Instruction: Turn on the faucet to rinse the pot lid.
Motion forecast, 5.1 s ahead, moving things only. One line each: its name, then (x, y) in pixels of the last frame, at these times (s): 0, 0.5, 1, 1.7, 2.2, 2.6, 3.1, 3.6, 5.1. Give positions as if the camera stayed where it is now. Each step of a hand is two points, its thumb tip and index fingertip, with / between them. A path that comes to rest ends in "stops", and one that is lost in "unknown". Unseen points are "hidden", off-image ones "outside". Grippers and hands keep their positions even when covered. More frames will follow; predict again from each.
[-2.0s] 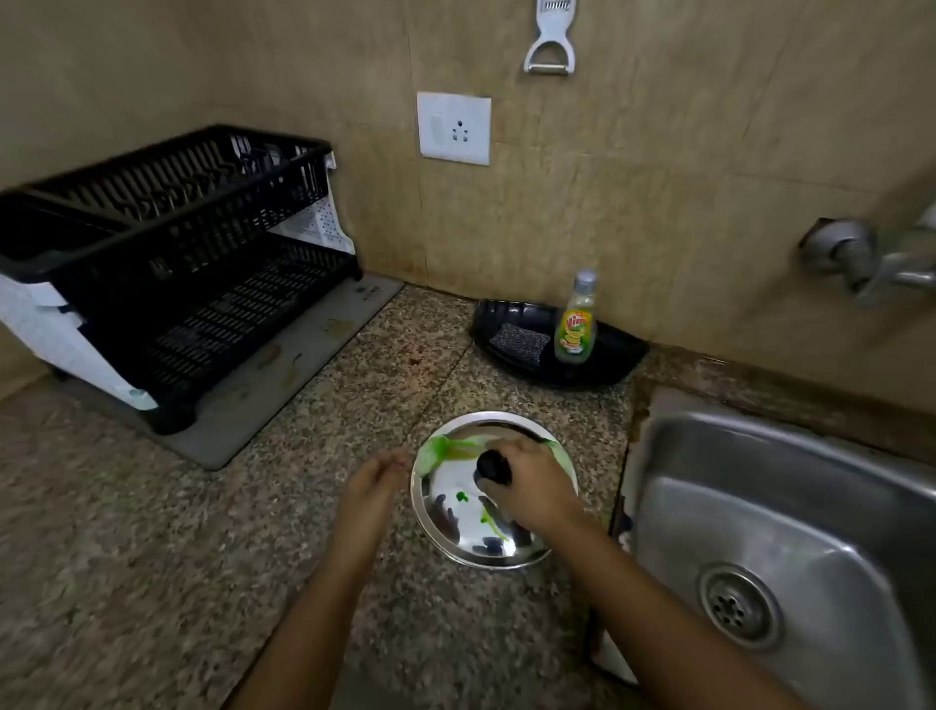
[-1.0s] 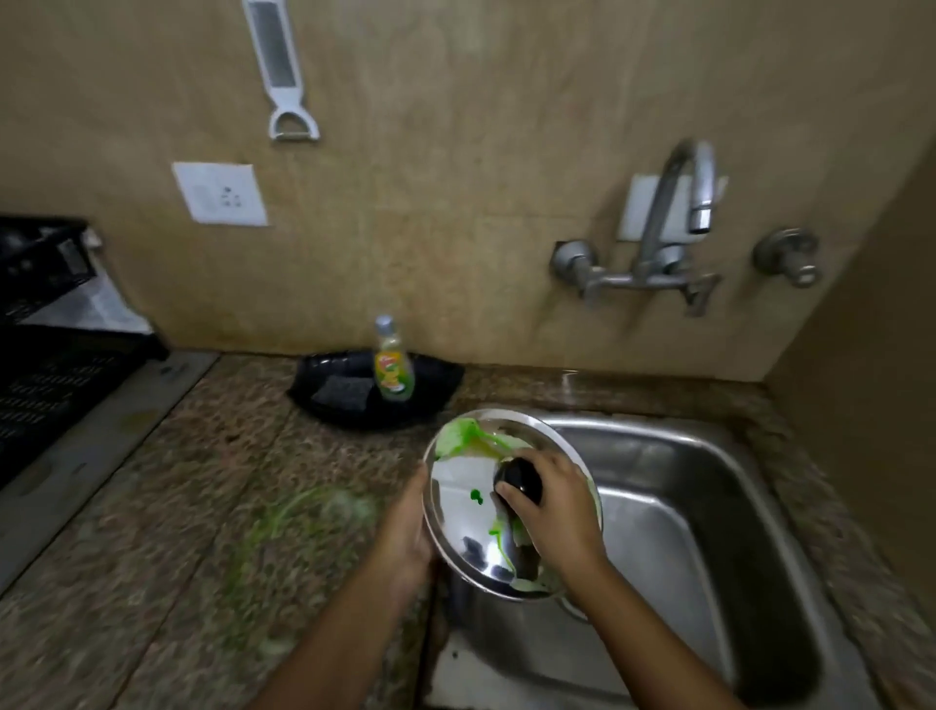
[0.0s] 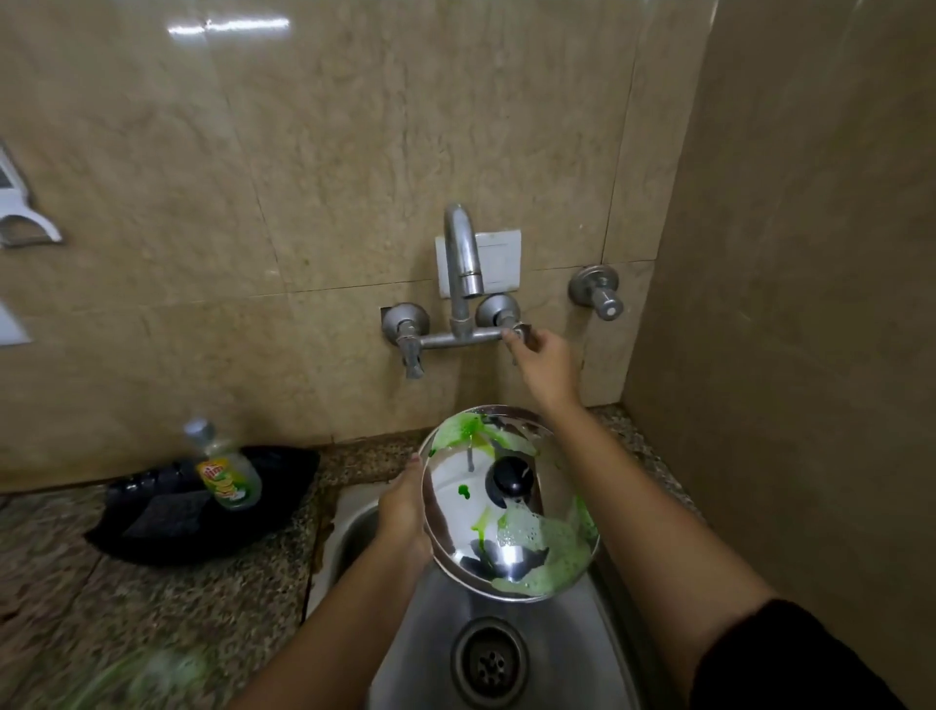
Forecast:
steel pot lid with black knob: (509, 502) (508, 512) (519, 524) (503, 485) (477, 508) (468, 485) (463, 504) (487, 511) (448, 473)
left hand: (421, 454)/(442, 470) (421, 458)/(444, 475) (425, 469)/(454, 486) (403, 462)/(433, 477) (394, 475)/(412, 490) (386, 477)/(412, 487) (385, 472)/(407, 488) (404, 480)/(425, 489) (363, 457)/(388, 470)
right hand: (504, 327)/(508, 349) (523, 321)/(511, 352) (458, 474)/(467, 433) (439, 525)/(421, 486) (478, 452)/(459, 428) (469, 572)/(445, 525) (515, 473)/(506, 441) (492, 431)/(487, 421) (498, 485)/(503, 444)

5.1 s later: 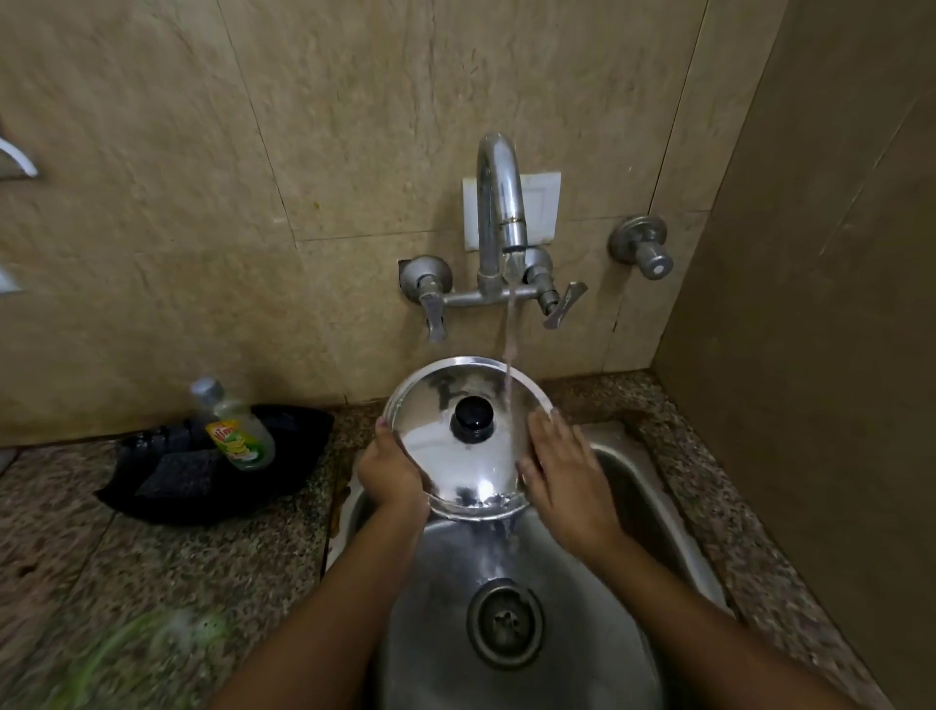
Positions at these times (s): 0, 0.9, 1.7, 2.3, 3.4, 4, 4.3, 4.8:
steel pot lid with black knob: (471, 438) (479, 534) (536, 471) (530, 465) (533, 492) (520, 480) (512, 488) (500, 482)
left hand: (382, 419)/(408, 432) (385, 491)/(424, 496) (438, 438)/(475, 451) (425, 432)/(464, 444) (436, 447)/(475, 465) (479, 460)/(470, 452) (477, 444)/(474, 427) (469, 428)/(470, 412)
right hand: (526, 454)/(532, 409) (511, 463)/(511, 462) (457, 439)/(462, 390) (442, 455)/(437, 405) (463, 445)/(469, 393) (488, 402)/(490, 384) (472, 390)/(487, 398) (486, 379)/(508, 402)

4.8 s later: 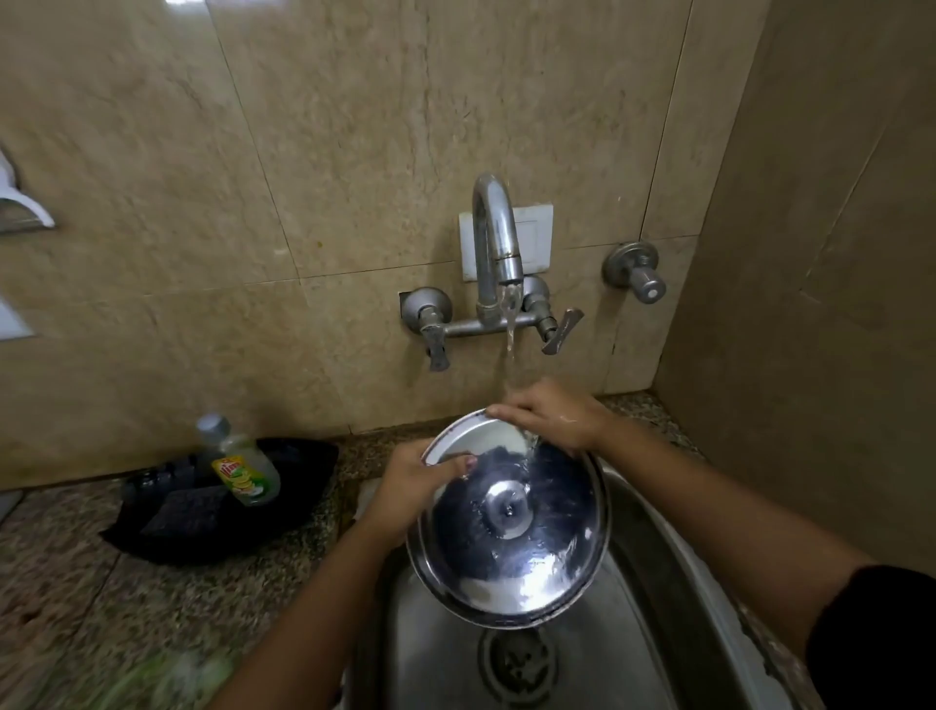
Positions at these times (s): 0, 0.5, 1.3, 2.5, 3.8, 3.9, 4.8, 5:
steel pot lid with black knob: (507, 515) (500, 498) (517, 501) (509, 496) (519, 506) (518, 506) (498, 507) (491, 495)
left hand: (474, 461)/(475, 445) (458, 451)/(458, 437) (473, 453)/(470, 440) (468, 452)/(469, 442) (479, 437)/(485, 432) (478, 439)/(487, 432) (448, 417)/(463, 446) (407, 436)/(434, 454)
right hand: (489, 411)/(512, 433) (502, 389)/(521, 418) (468, 411)/(458, 400) (523, 393)/(517, 382) (478, 410)/(472, 400) (473, 412)/(466, 402) (476, 410)/(477, 405) (538, 405)/(531, 400)

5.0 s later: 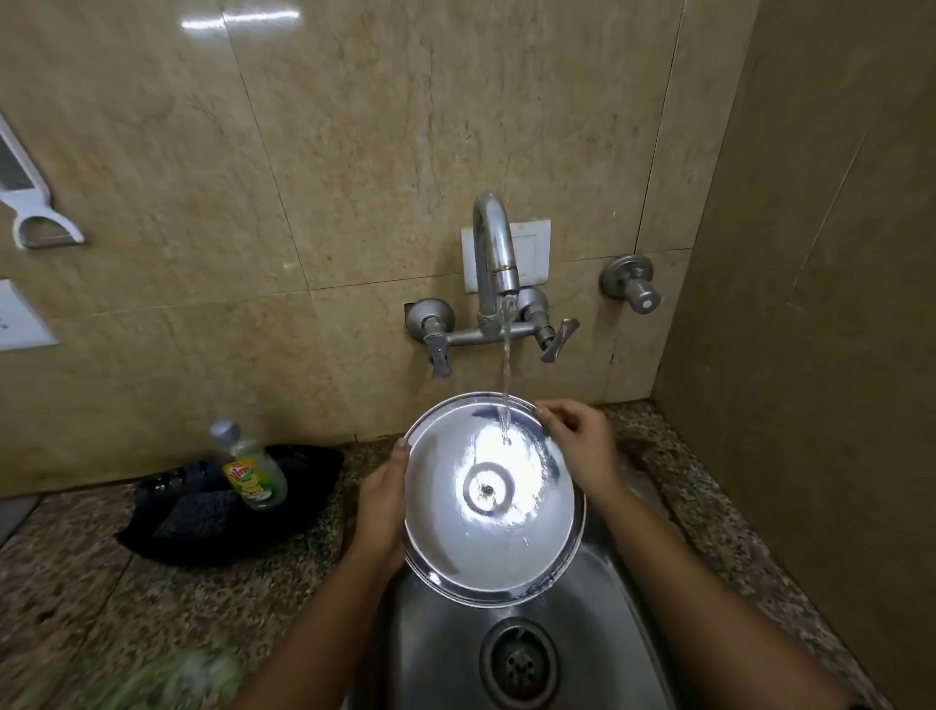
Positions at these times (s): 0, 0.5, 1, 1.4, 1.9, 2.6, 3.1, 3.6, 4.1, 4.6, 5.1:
steel pot lid with black knob: (491, 498) (493, 486) (500, 480) (499, 499) (507, 530) (508, 505) (504, 505) (484, 459) (508, 467) (518, 475) (534, 478)
left hand: (411, 440)/(436, 457) (406, 438)/(437, 457) (410, 438)/(441, 454) (416, 456)/(442, 472) (443, 464)/(454, 483) (444, 454)/(453, 467) (458, 446)/(465, 456) (415, 443)/(431, 453) (439, 451)/(456, 453) (475, 429)/(486, 453) (483, 424)/(491, 442)
right hand: (536, 411)/(530, 407) (478, 537)/(466, 479) (422, 503)/(419, 443) (523, 555)/(494, 532) (534, 443)/(534, 464) (512, 407)/(504, 397) (490, 409)/(490, 413) (543, 465)/(549, 419) (459, 506)/(452, 456) (565, 534)/(542, 497) (603, 458)/(584, 451)

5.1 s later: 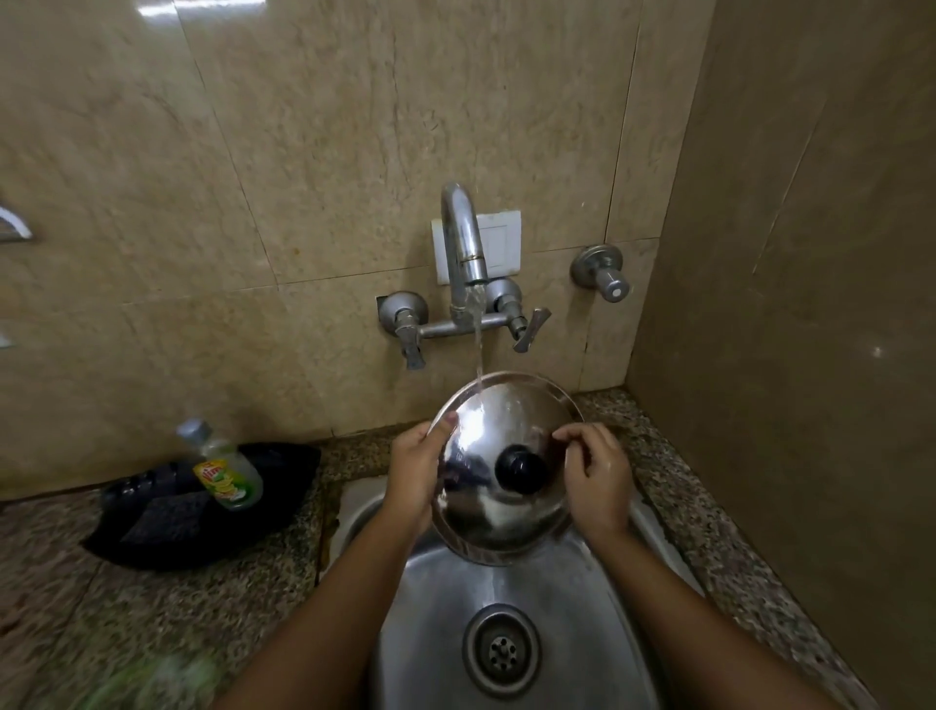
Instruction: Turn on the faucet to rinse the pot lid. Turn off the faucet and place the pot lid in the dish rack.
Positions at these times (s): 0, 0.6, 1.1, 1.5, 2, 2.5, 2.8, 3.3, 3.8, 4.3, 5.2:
steel pot lid with black knob: (507, 467) (467, 465) (469, 467) (461, 466) (474, 442) (480, 441) (415, 446) outside outside outside outside
left hand: (456, 416)/(464, 434) (403, 425)/(415, 433) (414, 412)/(424, 434) (395, 418)/(402, 451) (370, 443)/(396, 443) (379, 472)/(402, 471) (290, 473)/(301, 454) outside outside outside outside
right hand: (574, 446)/(556, 439) (535, 409)/(521, 394) (517, 334)/(526, 325) (526, 361)/(530, 344) (565, 395)/(546, 402) (560, 384)/(537, 379) (517, 387)/(497, 392) (143, 394)/(110, 410) outside outside outside

